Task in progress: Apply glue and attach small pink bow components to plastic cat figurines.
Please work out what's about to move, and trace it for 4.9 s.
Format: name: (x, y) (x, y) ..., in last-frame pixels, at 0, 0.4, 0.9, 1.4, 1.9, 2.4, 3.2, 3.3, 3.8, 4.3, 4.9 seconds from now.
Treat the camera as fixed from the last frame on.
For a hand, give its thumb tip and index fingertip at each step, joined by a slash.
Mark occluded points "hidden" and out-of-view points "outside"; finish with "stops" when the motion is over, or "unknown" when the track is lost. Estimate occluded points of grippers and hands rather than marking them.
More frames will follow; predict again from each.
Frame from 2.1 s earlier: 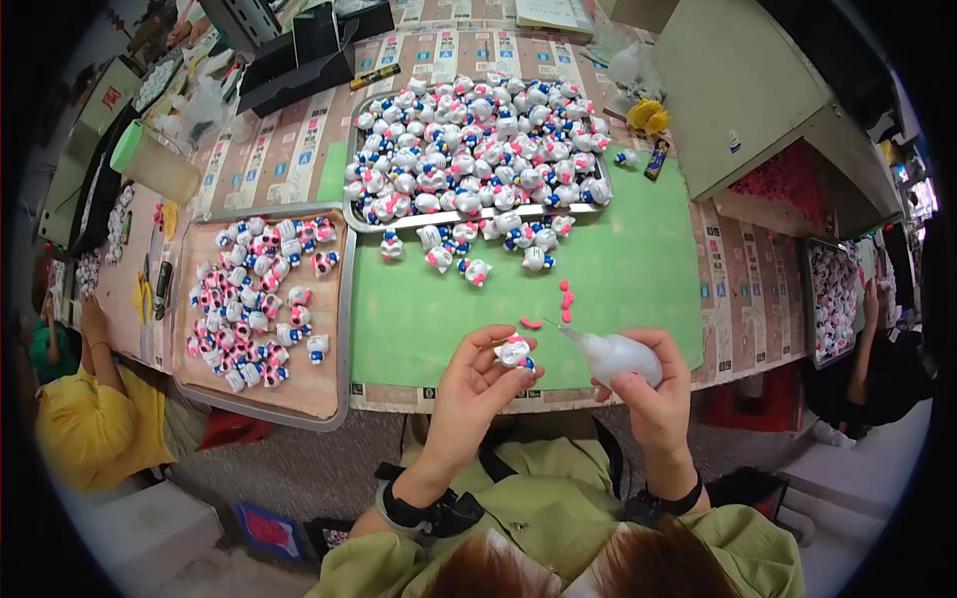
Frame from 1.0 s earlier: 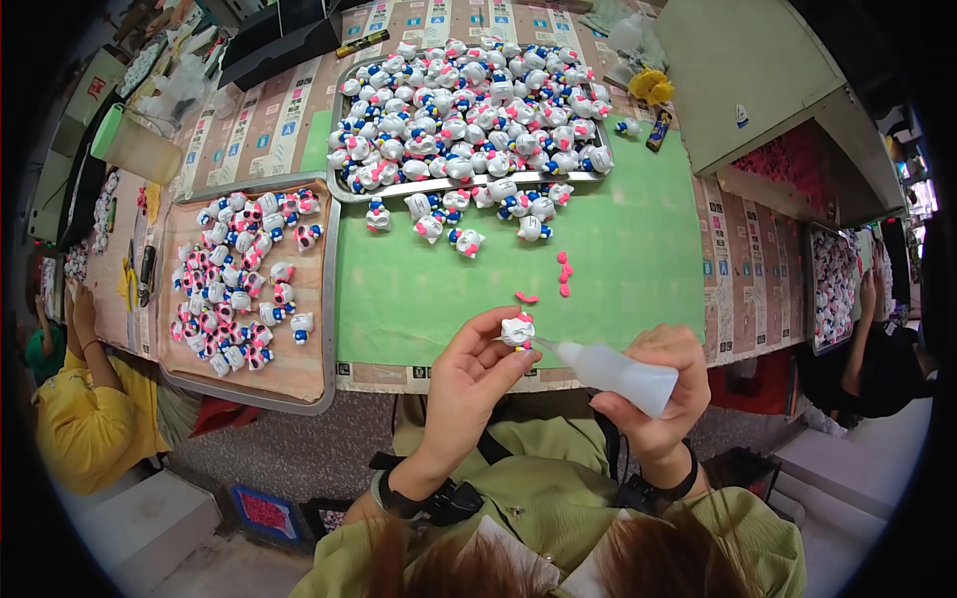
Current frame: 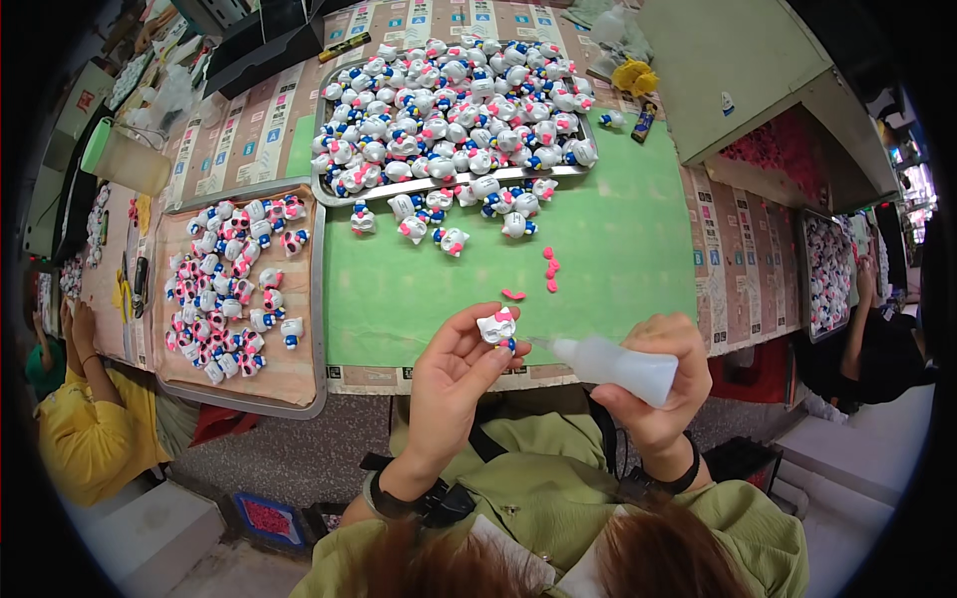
translucent glue bottle: (621, 368) (655, 233) (644, 235) stops
white cat figurine: (498, 327) (463, 316) (460, 326) (521, 349) (526, 346) (517, 334) (520, 346) (521, 348) (521, 366) (518, 344) (510, 347)
small pink bow-shaped piece: (513, 295) (513, 295) (513, 288) (533, 314) (528, 313) (527, 334) (521, 358) (522, 360) (522, 359) (523, 357) (506, 338)
left hand: (503, 350)/(498, 305) (470, 337)/(462, 296) (467, 345)/(461, 306) (522, 370)/(526, 327) (527, 369)/(530, 327) (519, 357)/(520, 314) (514, 363)/(516, 324) (514, 367)/(515, 330) (515, 379)/(516, 346) (505, 354)/(515, 319) (496, 337)/(513, 321)
right hand: (588, 390)/(639, 344) (650, 244)/(677, 227) (526, 304)/(527, 283) (542, 327)/(532, 309) (543, 318)/(540, 306) (549, 343)/(545, 328) (539, 359)/(531, 325) (541, 361)/(531, 332) (540, 371)/(532, 346) (530, 374)/(529, 327) (516, 376)/(519, 326)

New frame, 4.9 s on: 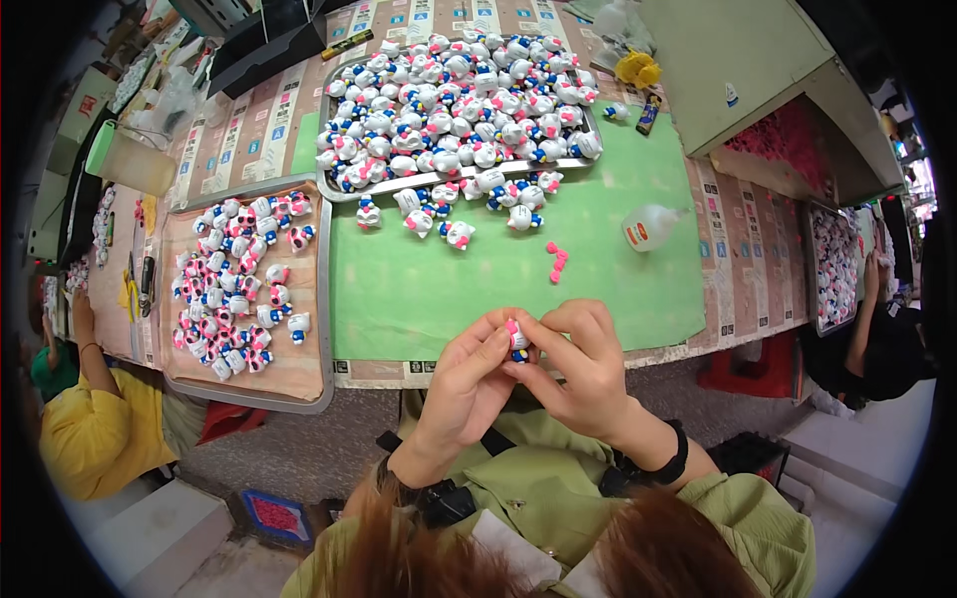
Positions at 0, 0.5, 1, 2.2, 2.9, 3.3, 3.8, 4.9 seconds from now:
translucent glue bottle: (649, 227) (649, 227) (656, 267) (613, 368) (624, 361) (624, 359) (670, 241) (653, 229)
white cat figurine: (516, 339) (299, 305) stops
white cat figurine: (458, 233) (458, 233) (472, 280) (510, 317) (506, 315) (508, 320) (484, 311) (538, 320)
small pink bow-shaped piece: (556, 272) (556, 272) (556, 272) (556, 272) (556, 272) (556, 272) (556, 272) (538, 287)
left hand: (502, 329)/(518, 314) (405, 262)/(402, 230) (490, 292)/(480, 266) (514, 340)/(508, 298) (509, 337)/(505, 295) (508, 340)/(508, 299) (490, 333)/(486, 292) (535, 338)/(540, 301)
right hand: (522, 368)/(524, 318) (657, 249)/(701, 212) (648, 275)/(646, 231) (574, 399)/(625, 343) (584, 390)/(638, 337) (586, 388)/(640, 336) (664, 253)/(688, 235) (555, 305)/(549, 287)

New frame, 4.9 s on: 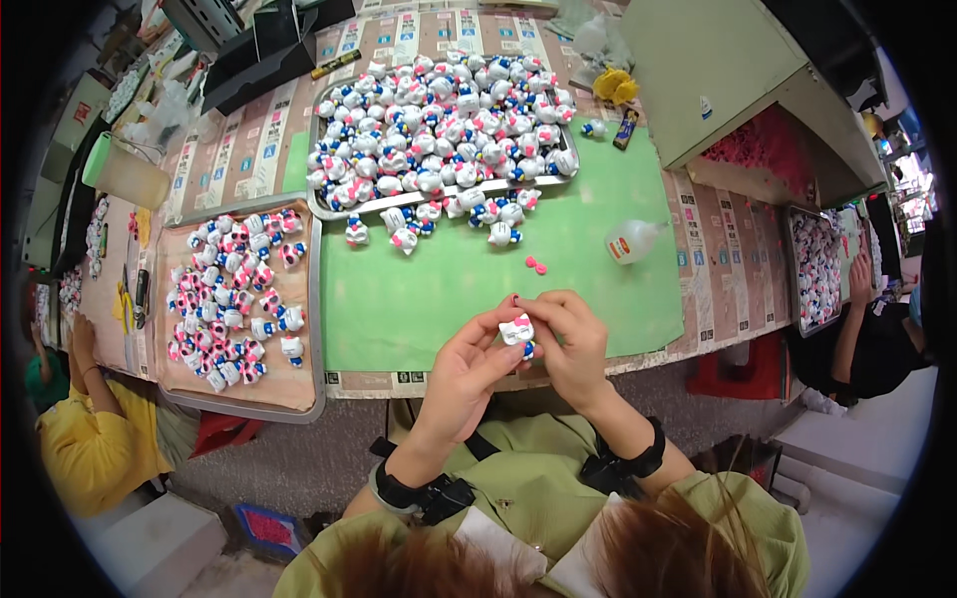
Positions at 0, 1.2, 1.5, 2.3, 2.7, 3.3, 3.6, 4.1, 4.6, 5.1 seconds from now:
white cat figurine: (517, 332) (506, 344) (533, 320) (519, 340) (499, 313) (501, 319) (495, 309) (494, 343) (505, 345) (510, 349)
small pink bow-shaped piece: (517, 300) hidden hidden hidden hidden hidden hidden (498, 368) (507, 366) hidden
left hand: (515, 348)/(520, 313) (501, 356)/(500, 328) (523, 329)/(530, 310) (514, 346)/(521, 325) (499, 317)/(507, 287) (503, 315)/(514, 300) (497, 326)/(496, 289) (491, 364)/(481, 309) (495, 364)/(496, 318) (473, 346)/(497, 327)
right hand: (534, 317)/(528, 300) (524, 355)/(518, 330) (540, 330)/(535, 320) (531, 344)/(521, 329) (507, 333)/(505, 305) (507, 337)/(510, 314) (507, 329)/(516, 295) (512, 366)/(505, 322) (518, 367)/(514, 329) (516, 392)/(539, 323)

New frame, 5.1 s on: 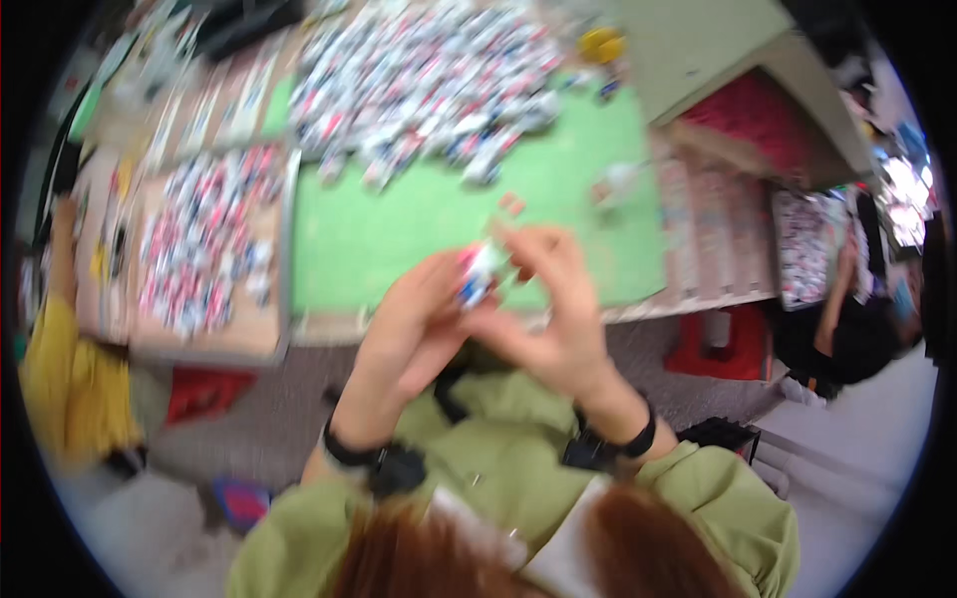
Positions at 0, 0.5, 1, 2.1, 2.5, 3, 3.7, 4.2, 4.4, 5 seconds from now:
translucent glue bottle: (613, 185) (613, 185) (613, 185) (613, 185) (613, 185) (613, 185) (613, 185) (613, 185) (613, 185) (597, 232)
white cat figurine: (480, 169) (480, 169) (480, 169) (480, 169) (480, 169) (480, 169) (445, 197) (414, 223) (436, 240) (445, 220)
left hand: (439, 268)/(465, 253) (271, 233)/(252, 210) (525, 275)/(526, 254) (467, 219)/(477, 200) (498, 215)/(500, 199) (502, 219)/(499, 210) (462, 192)/(457, 176) (420, 238)/(402, 197) (448, 259)/(438, 213) (446, 239)/(440, 195)
right hand: (484, 317)/(507, 236) (807, 578)/outside (804, 569)/(820, 568) (659, 103)/(662, 82) (690, 92)/(693, 85) (751, 102)/(740, 97) (505, 182)/(519, 181) (559, 195)/(571, 160) (619, 188)/(671, 155) (592, 251)/(592, 198)

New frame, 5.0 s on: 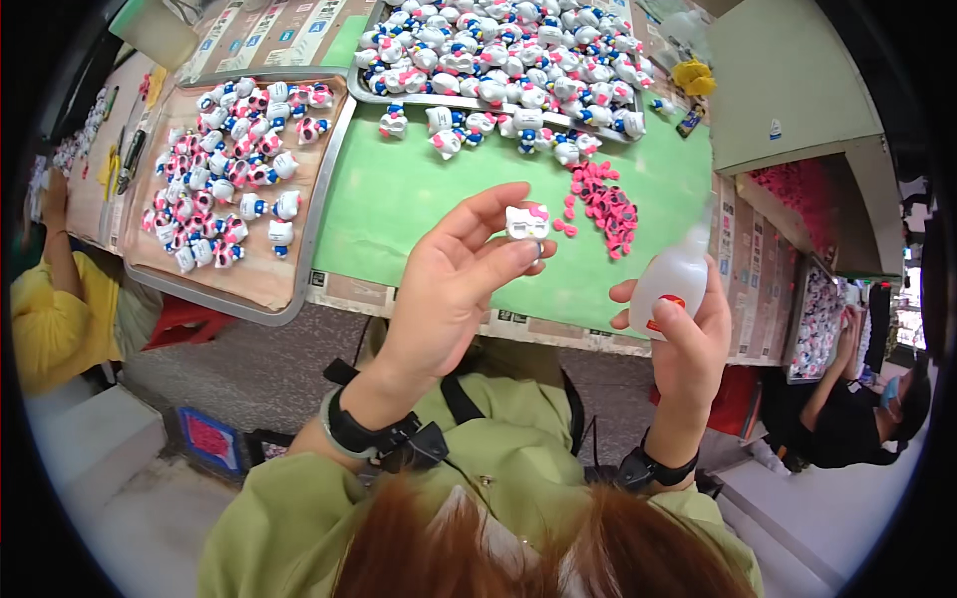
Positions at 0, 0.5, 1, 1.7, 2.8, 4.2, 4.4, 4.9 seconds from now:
translucent glue bottle: (671, 284) (685, 321) (660, 321) (663, 323) (668, 318) (694, 310) (682, 299) (672, 282)
white cat figurine: (526, 224) (521, 227) (527, 238) (531, 240) (525, 240) (519, 246) (523, 246) (515, 236)
left hand: (523, 246)/(523, 193) (527, 258)/(516, 198) (535, 270)/(524, 212) (539, 272)/(528, 213) (528, 267)/(523, 214) (514, 275)/(509, 207) (515, 273)/(513, 207) (506, 263)/(504, 202)
right hand: (663, 301)/(672, 245) (634, 351)/(716, 293) (602, 348)/(683, 297) (602, 349)/(685, 295) (607, 346)/(687, 295) (682, 325)/(716, 279) (673, 313)/(710, 268) (673, 302)/(688, 251)

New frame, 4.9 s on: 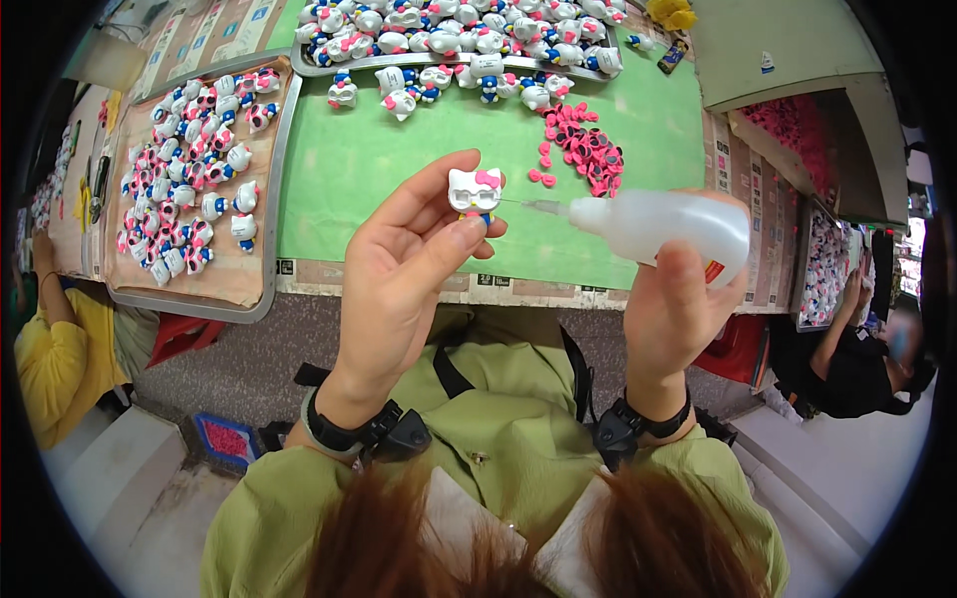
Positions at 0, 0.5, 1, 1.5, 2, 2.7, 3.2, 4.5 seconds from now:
translucent glue bottle: (667, 232) (663, 231) (700, 163) stops
white cat figurine: (476, 193) (475, 193) (430, 183) (467, 211) (525, 225) (514, 217) (511, 224) (508, 230)
small pink bow-shaped piece: (544, 154) (544, 154) (544, 154) (538, 168) (532, 182) (526, 216) (510, 236) (508, 238)
left hand: (471, 224)/(466, 156) (470, 224)/(466, 156) (419, 204)/(430, 155) (471, 235)/(465, 186) (526, 254)/(532, 197) (522, 243)/(514, 189) (510, 248)/(513, 195) (484, 231)/(510, 200)
right hand: (671, 254)/(684, 193) (656, 246)/(694, 198) (697, 168)/(731, 163) (543, 182)/(539, 171) (553, 196)/(552, 184) (556, 235)/(549, 210) (555, 256)/(548, 209) (519, 272)/(530, 211)

